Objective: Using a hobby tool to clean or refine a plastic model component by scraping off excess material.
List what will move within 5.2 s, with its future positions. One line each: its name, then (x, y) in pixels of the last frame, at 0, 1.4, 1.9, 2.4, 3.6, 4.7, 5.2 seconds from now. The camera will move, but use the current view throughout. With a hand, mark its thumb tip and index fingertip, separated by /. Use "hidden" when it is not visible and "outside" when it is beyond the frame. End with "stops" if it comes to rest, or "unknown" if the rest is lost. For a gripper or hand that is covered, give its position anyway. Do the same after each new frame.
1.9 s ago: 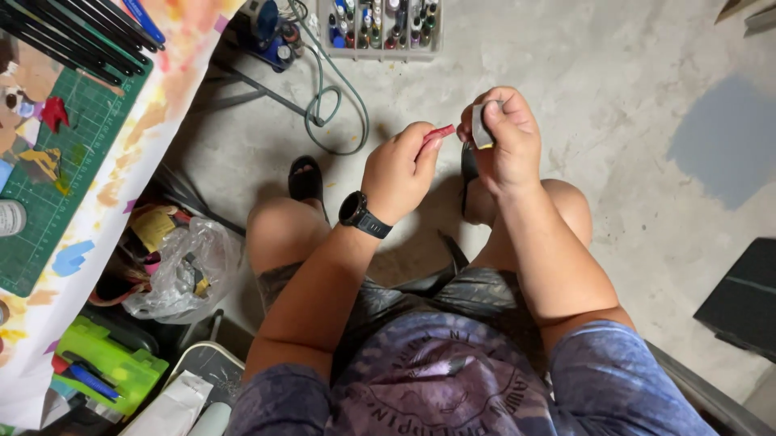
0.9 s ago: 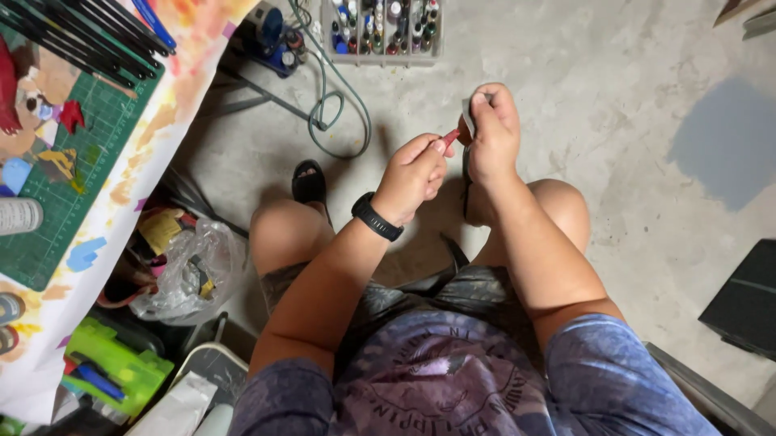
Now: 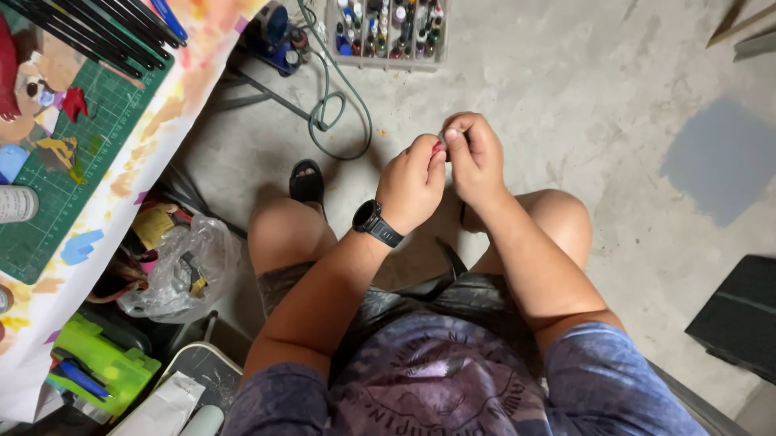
grey and yellow sanding pad: (445, 138) (461, 130) (474, 113) (463, 112) (475, 83) (386, 65) (89, 83)
long red plastic model part: (436, 148) (458, 145) (405, 128) (22, 54) (24, 87) stops
small red plastic model part: (74, 103) (74, 103) (74, 103) hidden (398, 112) (395, 121) (340, 128)
left hand: (441, 155)/(439, 148) (463, 145)/(466, 142) (402, 139)/(403, 129) (15, 64)/(14, 51) (412, 123)/(398, 100) (407, 127)/(400, 98) outside
right hand: (452, 126)/(448, 132) (473, 119)/(468, 127) (475, 93)/(476, 105) (466, 93)/(464, 99) (480, 70)/(482, 67) (380, 63)/(378, 54) (93, 87)/(76, 80)

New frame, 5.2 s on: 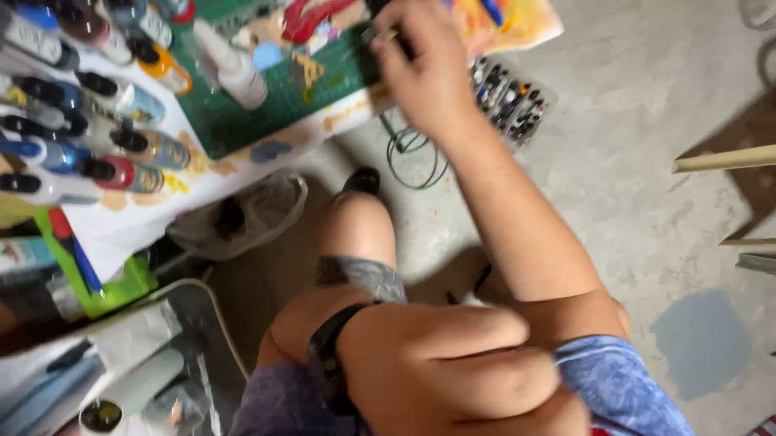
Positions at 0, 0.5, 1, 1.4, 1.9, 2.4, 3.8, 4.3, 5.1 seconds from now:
grey and yellow sanding pad: (386, 38) (350, 52) (573, 135) (588, 187) (595, 221) (605, 210) (602, 192) (581, 181) (581, 184)
small red plastic model part: (590, 170) (551, 153) (510, 136) (604, 168) (603, 192) (577, 177) (595, 176) (566, 173) hidden
left hand: (571, 420)/(521, 417) (543, 225)/(597, 226) (511, 143)/(522, 130) (585, 174)/(593, 165) (596, 194)/(602, 171) (571, 184)/(581, 160) (591, 183)/(594, 165) (557, 176)/(562, 172) (560, 176)/(569, 173)
right hand: (381, 41)/(383, 32) (342, 56)/(348, 45) (570, 128)/(577, 125) (576, 191)/(575, 174) (590, 207)/(594, 203) (596, 197)/(604, 195) (594, 180)/(604, 185) (575, 170)/(582, 174) (571, 172)/(576, 180)

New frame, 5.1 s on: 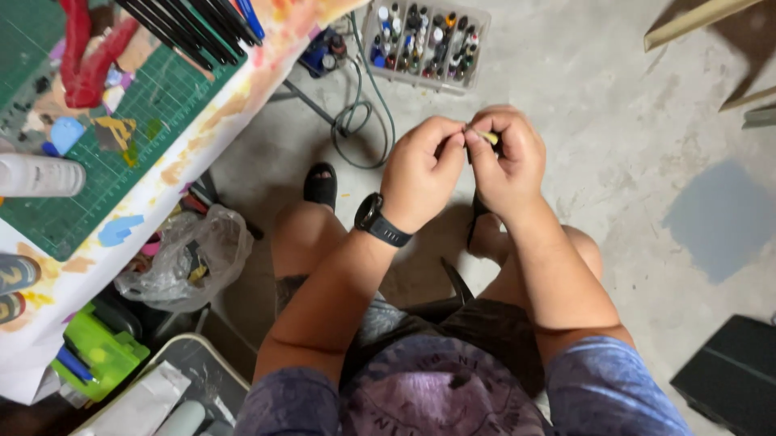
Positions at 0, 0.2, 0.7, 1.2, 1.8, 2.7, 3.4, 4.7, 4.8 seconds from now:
grey and yellow sanding pad: (485, 137) (485, 135) (489, 135) (498, 129) (530, 123) (501, 145) (499, 141) (493, 149) (492, 152)
left hand: (456, 138)/(465, 132) (458, 136)/(465, 133) (458, 137)/(467, 136) (467, 135)/(474, 136) (469, 142)/(479, 134) (460, 135)/(469, 125) (470, 139)/(476, 130) (480, 149)/(480, 130) (480, 147)/(482, 136)
right hand: (470, 127)/(478, 135) (473, 127)/(478, 131) (474, 126)/(478, 132) (482, 122)/(485, 124) (532, 111)/(536, 111) (504, 136)/(516, 133) (487, 132)/(494, 137) (484, 142)/(496, 138) (480, 148)/(493, 143)

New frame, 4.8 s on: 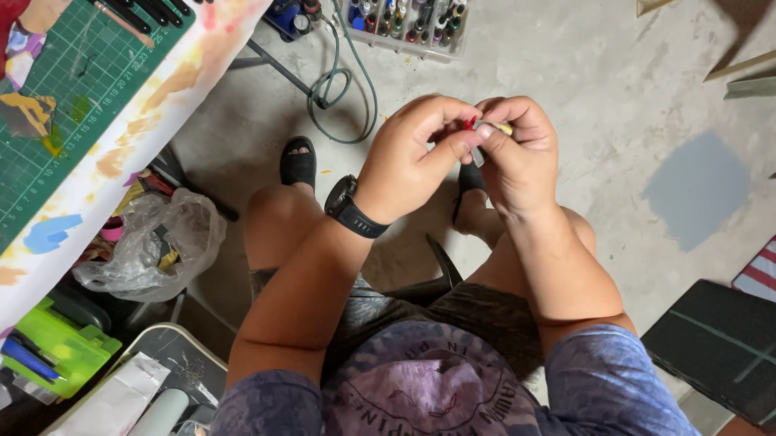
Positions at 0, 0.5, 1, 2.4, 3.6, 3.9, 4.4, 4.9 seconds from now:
grey and yellow sanding pad: (487, 133) (507, 138) (512, 138) (483, 159) (490, 160) (474, 170) (479, 159) (472, 160)
small red plastic model part: (469, 124) (467, 140) stops
left hand: (477, 131)/(480, 118) (470, 134)/(477, 131) (469, 147)/(476, 136) (478, 151)/(474, 136) (469, 149)/(468, 138) stops
right hand: (474, 128)/(488, 122) (499, 133)/(514, 140) (495, 142)/(531, 111) (491, 146)/(481, 156) (492, 147)/(486, 151) (483, 172)/(472, 163) (490, 154)/(478, 150) (481, 155)/(472, 155)

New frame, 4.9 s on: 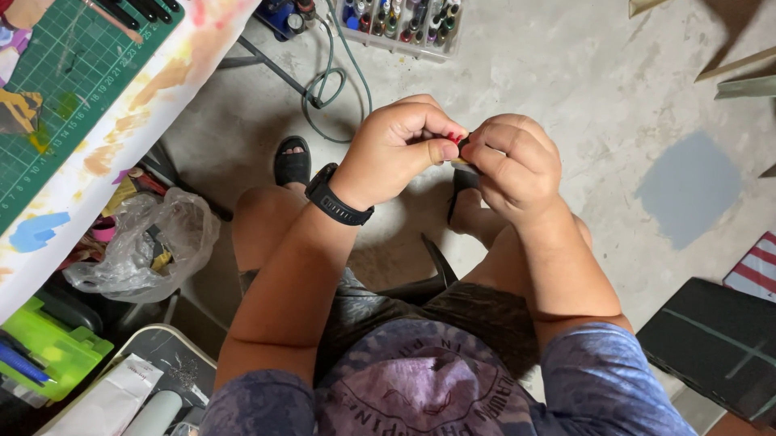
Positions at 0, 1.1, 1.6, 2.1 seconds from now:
grey and yellow sanding pad: (464, 157) (459, 155) (448, 167) (496, 137)
right hand: (473, 152)/(464, 153) (468, 150)/(456, 152) (464, 169)/(448, 166) (501, 125)/(493, 131)

